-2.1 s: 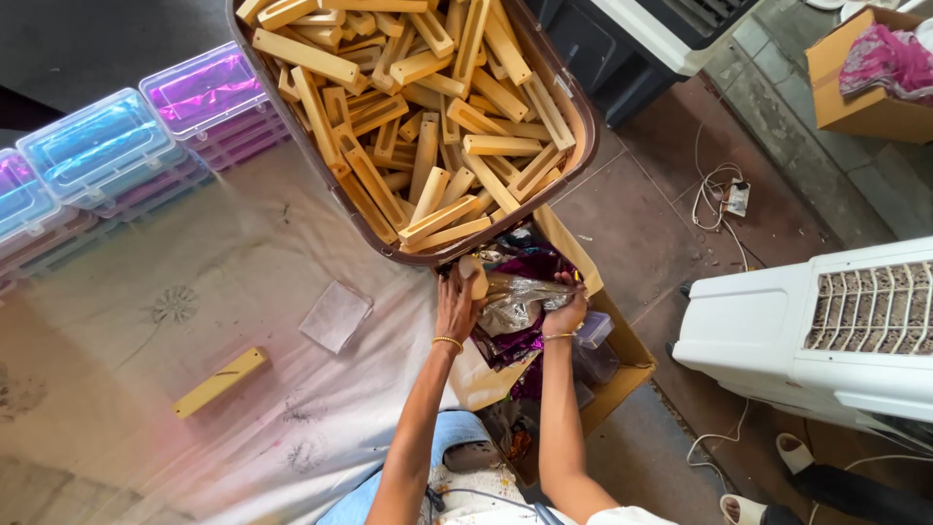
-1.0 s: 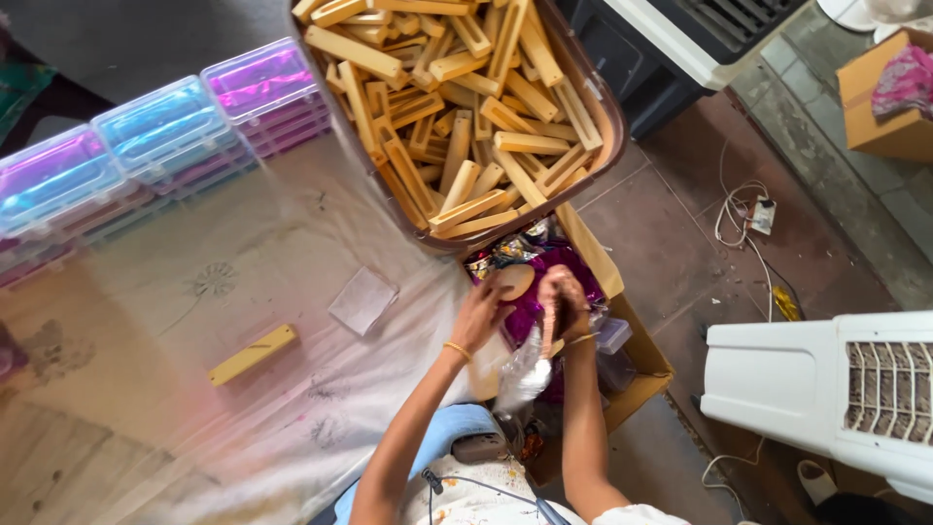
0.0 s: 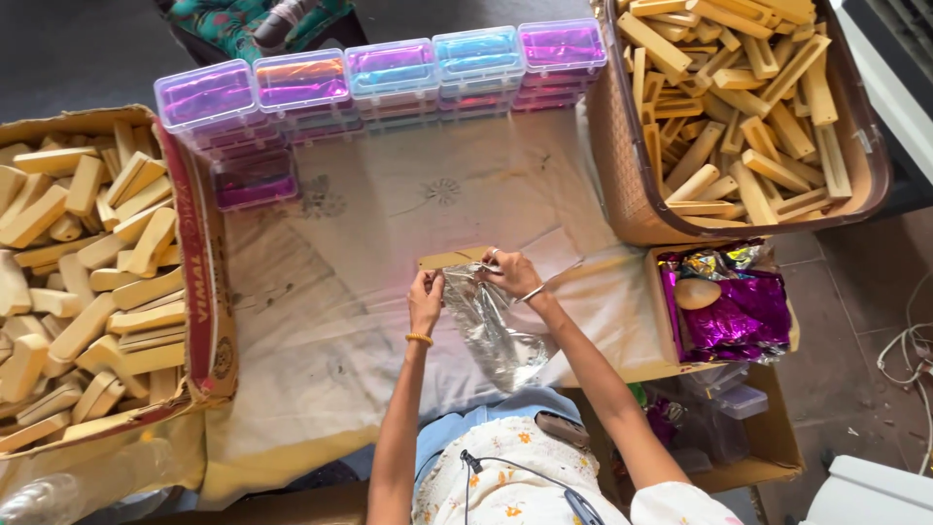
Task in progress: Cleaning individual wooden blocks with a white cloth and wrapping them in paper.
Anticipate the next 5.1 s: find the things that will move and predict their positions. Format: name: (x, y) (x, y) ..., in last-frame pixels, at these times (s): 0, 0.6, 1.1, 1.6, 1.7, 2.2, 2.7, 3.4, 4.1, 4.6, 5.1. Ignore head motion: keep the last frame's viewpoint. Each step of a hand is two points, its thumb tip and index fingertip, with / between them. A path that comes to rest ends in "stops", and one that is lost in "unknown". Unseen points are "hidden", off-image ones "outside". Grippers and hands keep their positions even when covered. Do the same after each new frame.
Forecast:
silver and brown foil sheet: (491, 324) (490, 241) (475, 304) (472, 299) (457, 294) (467, 306) (469, 328) (472, 307) (481, 310) stops
wooden block: (455, 258) (455, 258) (455, 258) (455, 258) (455, 258) (455, 258) (470, 253) (479, 282) (458, 261) stops
left hand: (442, 273)/(442, 276) (469, 288)/(469, 284) (432, 287)/(411, 290) (466, 325)/(444, 298) (456, 325)/(418, 291) (474, 336)/(459, 294) (473, 341)/(449, 305) (485, 332)/(453, 282) (486, 334)/(457, 289) stops
right hand: (476, 275)/(485, 260) (484, 271)/(496, 264) (482, 278)/(475, 263) (481, 241)/(484, 240) (480, 237)/(484, 242) (487, 237)/(494, 225) (496, 258)/(491, 247) (504, 289)/(500, 280) (483, 268)/(479, 253) (487, 264)/(483, 254) (469, 264)/(465, 241)

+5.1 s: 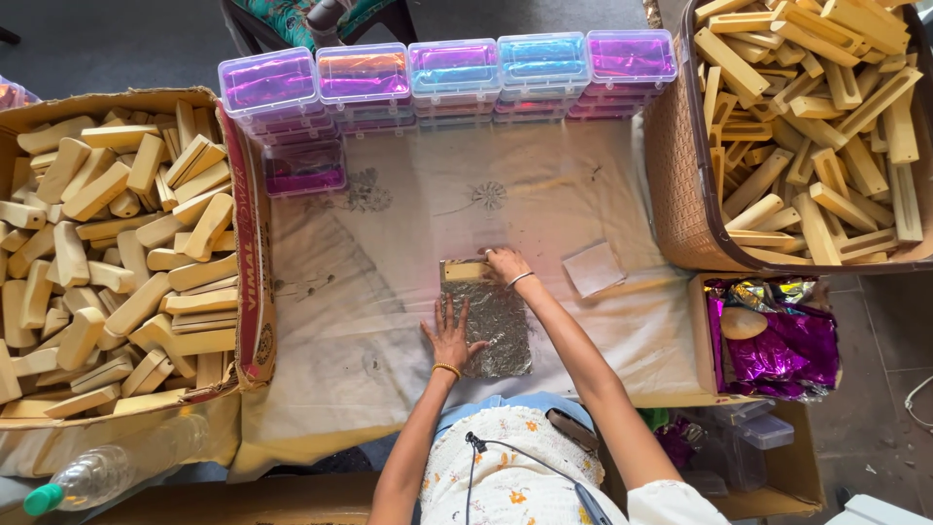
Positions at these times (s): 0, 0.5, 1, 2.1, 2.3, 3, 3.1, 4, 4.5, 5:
left hand: (490, 345)/(467, 296) (489, 346)/(465, 299) (487, 344)/(462, 297) (462, 275)/(466, 273) (464, 281)/(467, 271) (471, 290)/(471, 278) (478, 293)/(471, 272) (465, 290)/(466, 269) (465, 292)/(462, 272) (474, 283)/(464, 271)
right hand: (480, 272)/(479, 248) (479, 293)/(481, 268) (480, 290)/(485, 268) (484, 289)/(487, 267) (486, 287)/(486, 267) (489, 287)/(490, 275) (480, 289)/(490, 269) stops

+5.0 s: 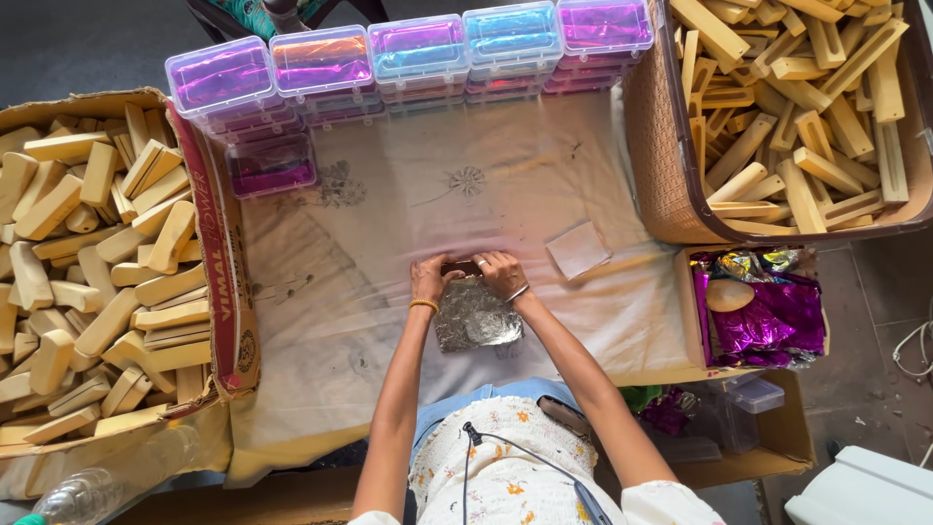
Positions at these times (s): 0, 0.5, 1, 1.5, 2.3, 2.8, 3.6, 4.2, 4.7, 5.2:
silver and brown foil sheet: (475, 306) (477, 304) (475, 297) (475, 298) (468, 287) (468, 295) (468, 281) (465, 280) (468, 285) (464, 271)
left hand: (464, 271)/(453, 259) (462, 278)/(452, 257) (454, 282)/(431, 247) (461, 282)/(443, 246) (451, 285)/(407, 257) (451, 287)/(399, 269) (455, 302)/(461, 284) (451, 306)/(462, 280) (453, 298)/(441, 267) (447, 267)/(446, 243)
right hand: (477, 273)/(476, 255) (478, 277)/(478, 257) (478, 279)/(478, 248) (480, 274)/(476, 251) (472, 276)/(476, 256) (472, 281)/(475, 255) (472, 257)/(477, 231) (474, 267)/(473, 248) stops

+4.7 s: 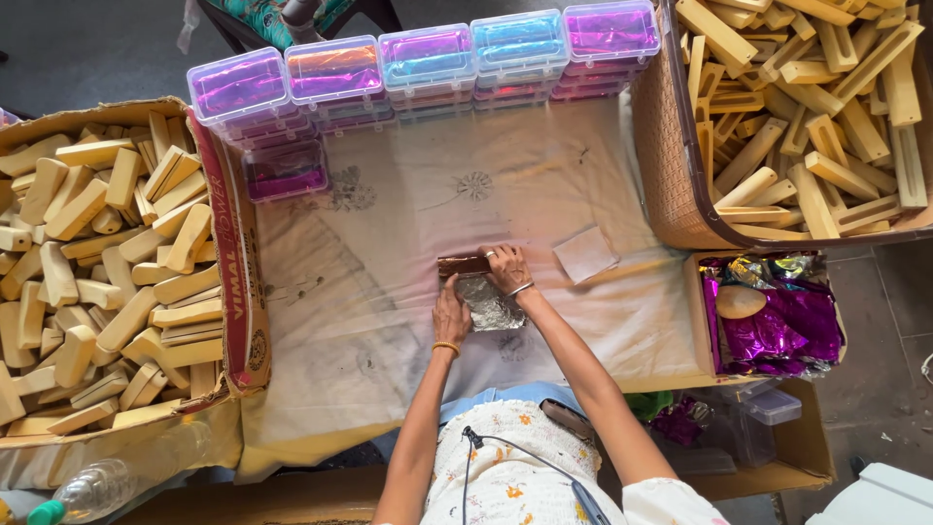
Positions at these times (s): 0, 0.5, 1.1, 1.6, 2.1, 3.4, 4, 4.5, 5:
silver and brown foil sheet: (478, 292) (474, 278) (474, 271) (489, 289) (484, 284) (481, 278) stops
left hand: (463, 304)/(452, 273) (458, 274)/(456, 250) (460, 273)/(455, 252) (473, 279)/(474, 269) (480, 282)/(469, 267) (475, 252)/(471, 258) (473, 253)/(454, 269) (463, 253)/(472, 257) (455, 257)/(466, 261)
right hand: (486, 272)/(480, 246) (486, 275)/(481, 250) (482, 273)/(487, 245) (486, 270)/(487, 247) (486, 268)/(485, 245) (492, 254)/(489, 243) stops

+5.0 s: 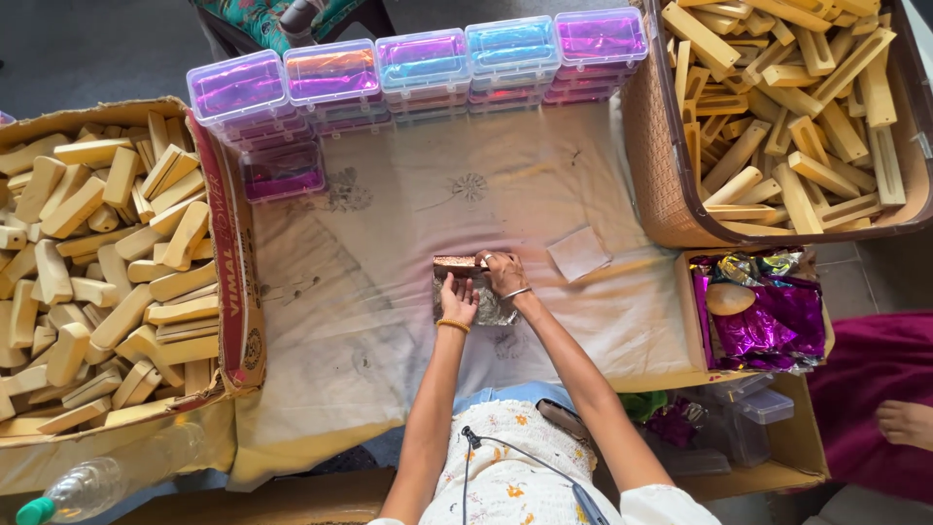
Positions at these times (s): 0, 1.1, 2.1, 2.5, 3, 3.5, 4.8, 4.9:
wooden block: (462, 262) (459, 274) (461, 275) (466, 281) (463, 278) (466, 279) stops
left hand: (450, 271)/(460, 275) (427, 261)/(420, 269) (454, 305)/(463, 277) (455, 307)/(460, 282) (456, 308)/(463, 277) (463, 315)/(467, 288) (458, 322)/(464, 297) (464, 323)/(464, 296)
right hand: (482, 271)/(478, 259) (485, 276)/(479, 269) (480, 281)/(478, 265) (482, 293)/(484, 271) (486, 284)/(483, 262) (482, 289)/(486, 273) (489, 293)/(489, 271) (492, 292)/(491, 270)

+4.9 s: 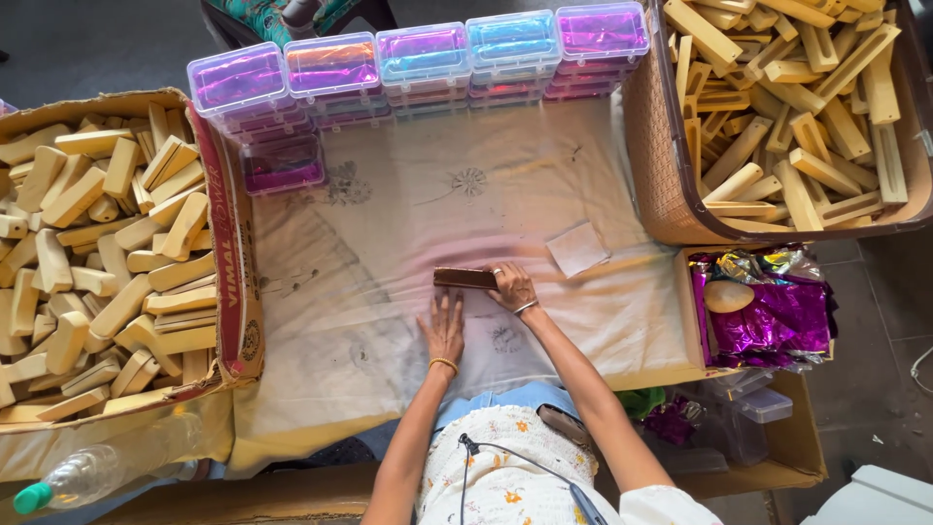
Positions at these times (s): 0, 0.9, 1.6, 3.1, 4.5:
silver and brown foil sheet: (466, 279) (527, 191) (525, 206) stops
wooden block: (466, 279) (527, 191) (525, 206) stops
wooden block: hidden hidden (664, 155) (696, 116) (448, 277)
left hand: (459, 322)/(459, 295) (477, 365)/(450, 306) (468, 338)/(447, 316) (479, 333)/(462, 310) unknown
right hand: (487, 291)/(486, 269) (525, 216)/(548, 189) (660, 182)/(680, 163) (676, 125)/(703, 115) (461, 313)/(457, 308)

